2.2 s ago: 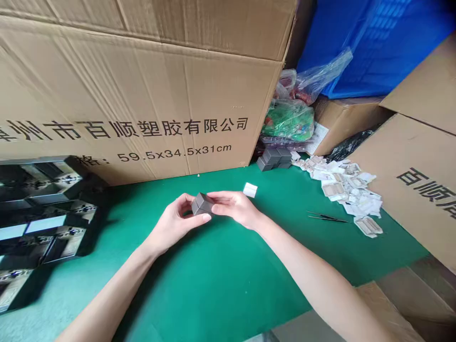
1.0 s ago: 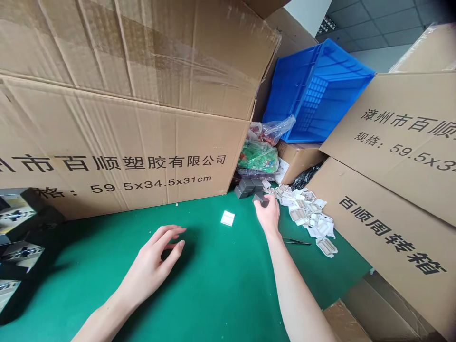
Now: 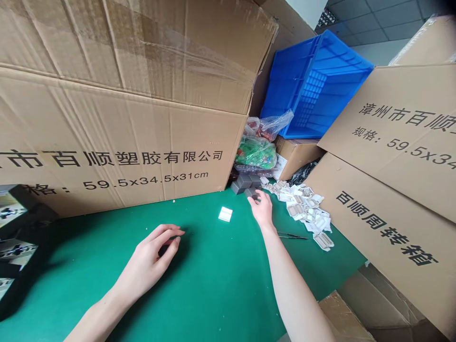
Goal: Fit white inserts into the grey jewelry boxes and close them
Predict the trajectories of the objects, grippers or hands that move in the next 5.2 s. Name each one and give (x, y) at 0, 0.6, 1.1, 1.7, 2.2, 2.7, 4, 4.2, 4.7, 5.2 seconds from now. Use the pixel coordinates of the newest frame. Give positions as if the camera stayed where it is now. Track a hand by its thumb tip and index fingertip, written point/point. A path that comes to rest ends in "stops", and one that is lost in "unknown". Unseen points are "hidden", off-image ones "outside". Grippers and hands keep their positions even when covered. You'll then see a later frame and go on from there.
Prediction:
grey jewelry box: hidden hidden hidden hidden hidden (29, 259) (186, 234) (185, 233) (185, 234) (180, 232)
white square insert: (225, 214) (225, 214) (225, 214) (225, 214) (225, 214) (225, 214) (225, 214) (226, 214) (228, 216) (211, 225)
right hand: (249, 195)/(254, 190) (253, 195)/(255, 190) (260, 199)/(260, 192) (262, 204)/(260, 195) (261, 204)/(259, 195) (260, 202)/(257, 193) (202, 232)/(194, 239) (221, 212)/(213, 212) (228, 207)/(227, 208) (213, 215)/(206, 213)

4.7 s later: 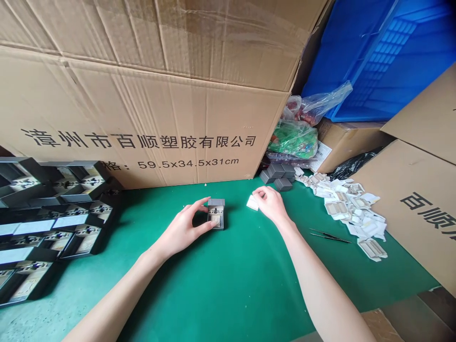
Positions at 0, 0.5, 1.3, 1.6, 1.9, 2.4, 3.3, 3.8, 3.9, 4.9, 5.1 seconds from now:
grey jewelry box: (216, 214) (212, 211) (201, 202) (201, 203) (204, 203) stops
white square insert: (254, 202) (237, 209) (224, 217) (223, 215) (223, 210) (223, 201) (225, 201) (225, 201) (225, 201) stops
left hand: (213, 222)/(210, 199) (206, 208)/(206, 200) (198, 201)/(200, 194) (204, 205)/(204, 193) (209, 210)/(203, 189) stops
right hand: (255, 193)/(254, 194) (241, 199)/(234, 197) (225, 207)/(225, 202) (226, 203)/(225, 202) (227, 202)/(227, 200) (226, 204)/(227, 203) (221, 208)/(223, 205) (222, 208)/(228, 212) (222, 208)/(227, 210) (222, 209)/(220, 209) (221, 209)/(219, 207)

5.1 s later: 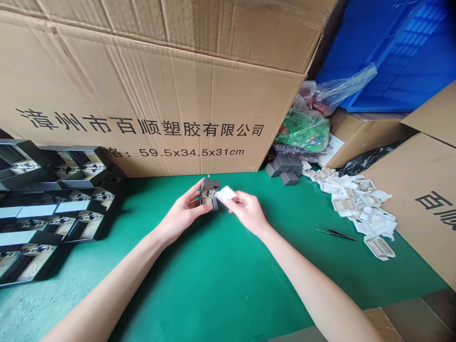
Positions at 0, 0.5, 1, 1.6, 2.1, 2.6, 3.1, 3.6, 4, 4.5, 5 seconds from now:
grey jewelry box: (209, 196) (210, 195) (215, 197) (217, 201) stops
white square insert: (225, 195) (220, 198) (214, 205) (214, 207) stops
left hand: (214, 203)/(205, 178) (214, 204)/(207, 179) (217, 208)/(214, 181) (219, 209)/(218, 189) stops
right hand: (224, 200)/(222, 199) (225, 202)/(221, 202) (223, 207)/(217, 205) (222, 209)/(215, 207) (222, 210)/(214, 208) (221, 209)/(214, 206) (221, 210)/(213, 209) stops

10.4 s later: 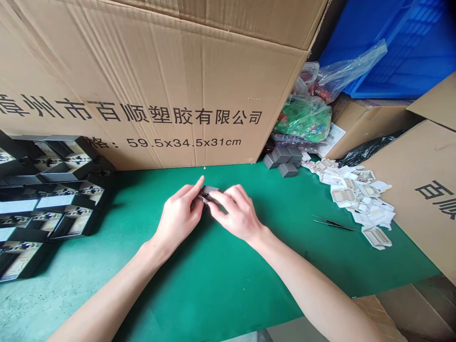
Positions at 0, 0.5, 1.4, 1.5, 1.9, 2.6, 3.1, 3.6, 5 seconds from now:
left hand: (198, 199)/(205, 178) (204, 204)/(211, 196) (204, 205)/(211, 196) (205, 206)/(212, 197) (205, 207)/(213, 199) (208, 205)/(213, 198) (206, 205)/(213, 197) (203, 207)/(215, 193) (203, 206)/(214, 193)
right hand: (213, 203)/(210, 195) (216, 203)/(206, 188) (220, 203)/(206, 189) stops

